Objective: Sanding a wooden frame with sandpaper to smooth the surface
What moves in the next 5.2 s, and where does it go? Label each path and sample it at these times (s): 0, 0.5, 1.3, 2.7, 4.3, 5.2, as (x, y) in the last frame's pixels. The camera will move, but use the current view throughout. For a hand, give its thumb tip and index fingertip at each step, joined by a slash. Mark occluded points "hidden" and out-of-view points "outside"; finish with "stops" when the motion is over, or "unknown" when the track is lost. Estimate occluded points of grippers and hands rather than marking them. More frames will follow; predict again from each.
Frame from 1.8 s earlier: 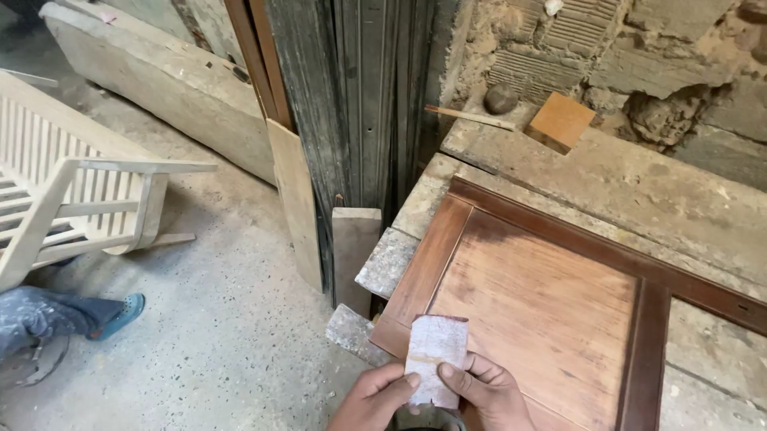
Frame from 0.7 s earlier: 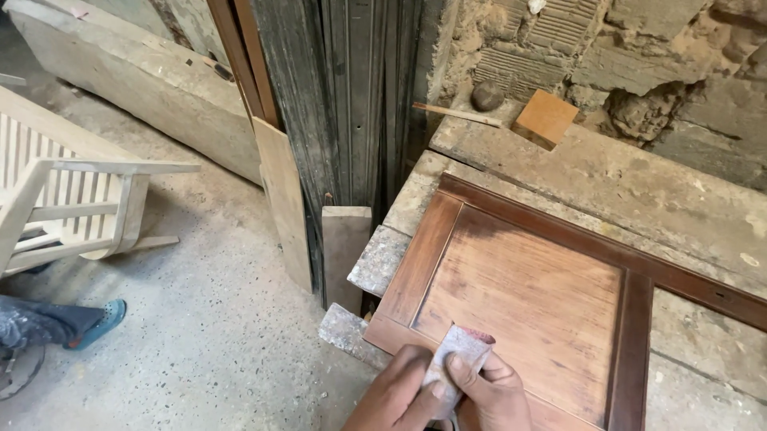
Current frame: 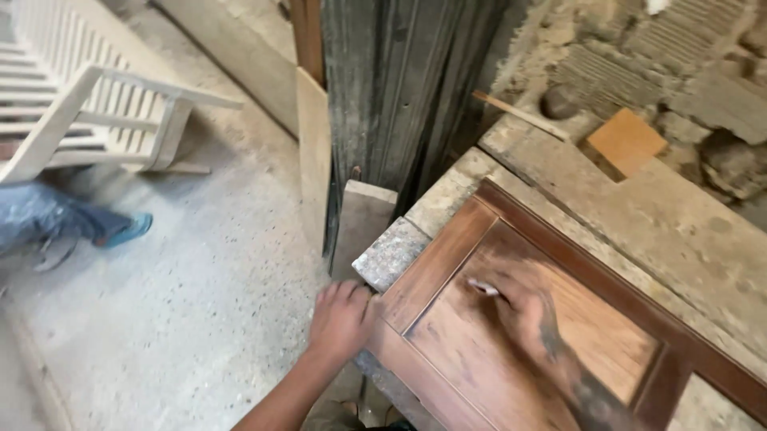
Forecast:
folded pale sandpaper piece: (484, 289) (467, 273) (482, 253) (436, 317) (442, 317) (423, 331)
left hand: (377, 301)/(366, 305) (388, 284)/(380, 305) stops
right hand: (499, 282)/(474, 275) (462, 275)/(459, 262) (486, 259)/(472, 250) (437, 306)/(427, 301) (447, 308)/(439, 299) (427, 331)/(422, 321)

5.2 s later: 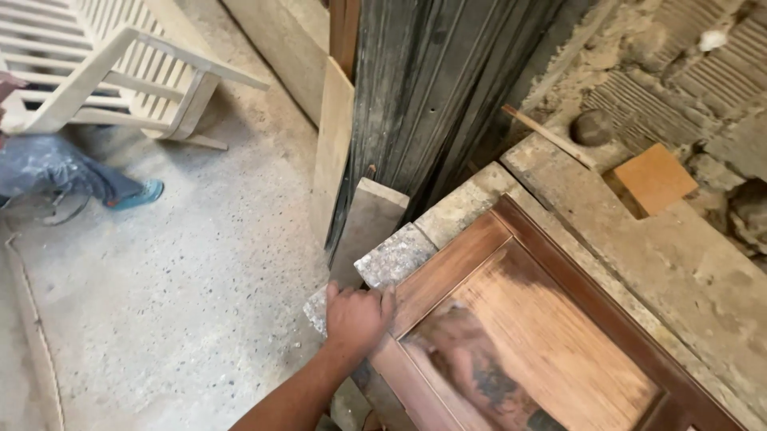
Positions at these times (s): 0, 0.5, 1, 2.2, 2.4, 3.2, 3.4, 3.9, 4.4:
right hand: (424, 345)/(420, 334) (432, 333)/(421, 325) (415, 335)/(402, 330) (415, 340)/(403, 332) (415, 339)/(405, 330) (415, 332)/(409, 324) (412, 341)/(402, 329) (424, 329)/(414, 323) (416, 351)/(402, 342)

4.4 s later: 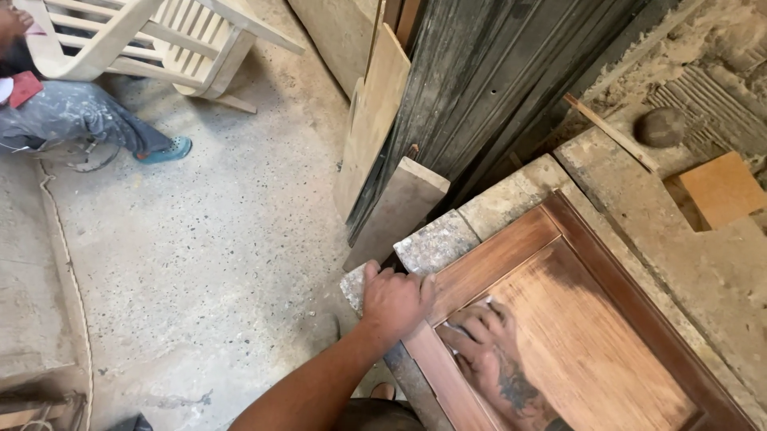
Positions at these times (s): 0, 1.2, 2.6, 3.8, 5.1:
folded pale sandpaper piece: (457, 332) (485, 315) (481, 317) hidden (459, 327)
right hand: (453, 341)/(440, 330) (480, 315)/(467, 308) (480, 328)/(463, 316) (470, 317)/(450, 324) (443, 329)/(445, 325)

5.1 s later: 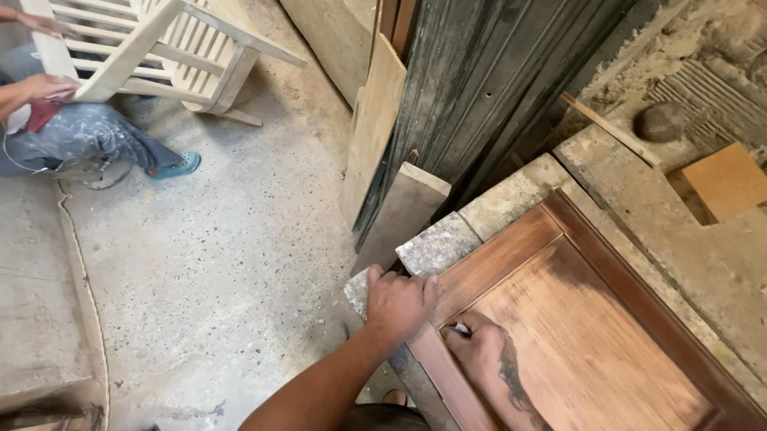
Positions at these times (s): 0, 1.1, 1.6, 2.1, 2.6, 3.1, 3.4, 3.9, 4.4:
folded pale sandpaper piece: (461, 328) (460, 332) (464, 330) (461, 329) (473, 343) (470, 330) (471, 330) (478, 327) (478, 344)
right hand: (446, 330)/(447, 326) (450, 332)/(445, 330) (452, 330)/(450, 329) (450, 334)/(448, 332) (455, 346)/(456, 343) (452, 334)/(460, 340) (457, 338)/(464, 342) (461, 333)/(456, 335) (467, 347)/(468, 345)

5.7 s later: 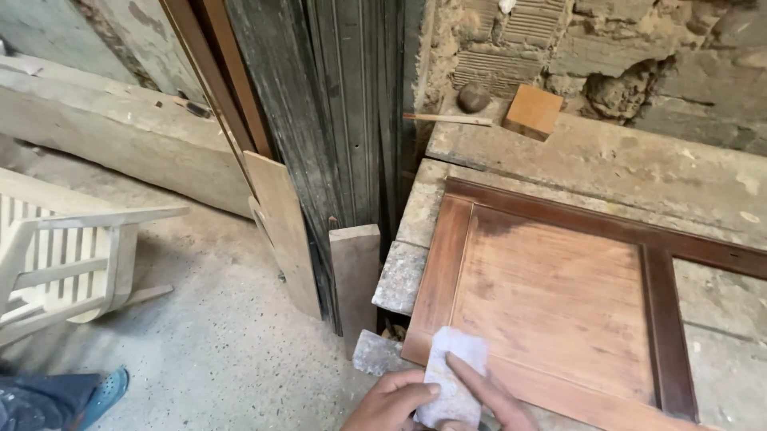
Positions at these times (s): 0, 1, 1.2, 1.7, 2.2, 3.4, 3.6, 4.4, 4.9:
folded pale sandpaper piece: (453, 377) (508, 398) (497, 367) (484, 368) (463, 341) (462, 340) (464, 329) (470, 341) (467, 338)
left hand: (438, 385)/(439, 380) (499, 370)/(497, 363) (478, 357)/(503, 379) (459, 371)/(469, 381) (416, 314)/(415, 333) (415, 314)/(415, 340) (414, 315)/(413, 340) (412, 319)/(412, 342) (411, 321)/(409, 343)
right hand: (448, 419)/(449, 359) (505, 403)/(489, 358) (494, 370)/(482, 366) (475, 360)/(467, 358) (472, 337)/(454, 335) (468, 334)/(452, 330) (468, 331)/(451, 327) (456, 336)/(461, 337) (462, 338)/(449, 339)

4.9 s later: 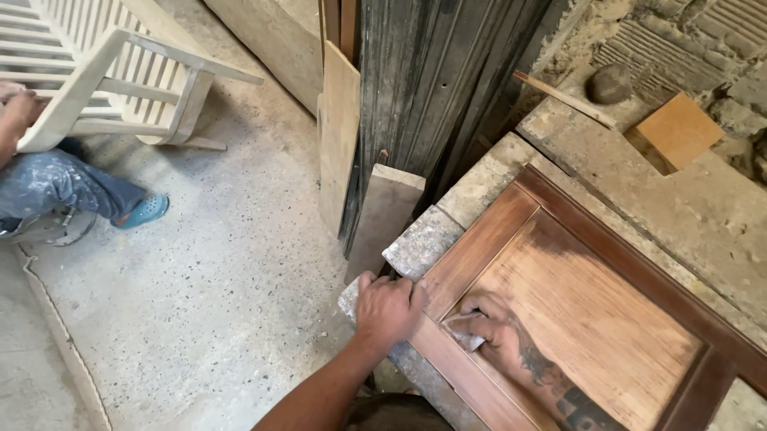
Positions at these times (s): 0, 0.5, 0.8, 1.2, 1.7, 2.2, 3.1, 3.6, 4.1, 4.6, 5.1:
folded pale sandpaper piece: (465, 330) (461, 330) (461, 330) (468, 323) (461, 331) (457, 334) (462, 329) (487, 300) (465, 326) (478, 312) (522, 320)
right hand: (460, 327)/(447, 322) (455, 331)/(443, 327) (455, 333)/(443, 327) (463, 323)/(449, 320) (465, 324)/(449, 320) (456, 331)/(444, 323) (463, 326)/(447, 320) (490, 300)/(477, 292) (454, 325)/(450, 321) (461, 316)/(460, 318) (527, 326)/(504, 308)

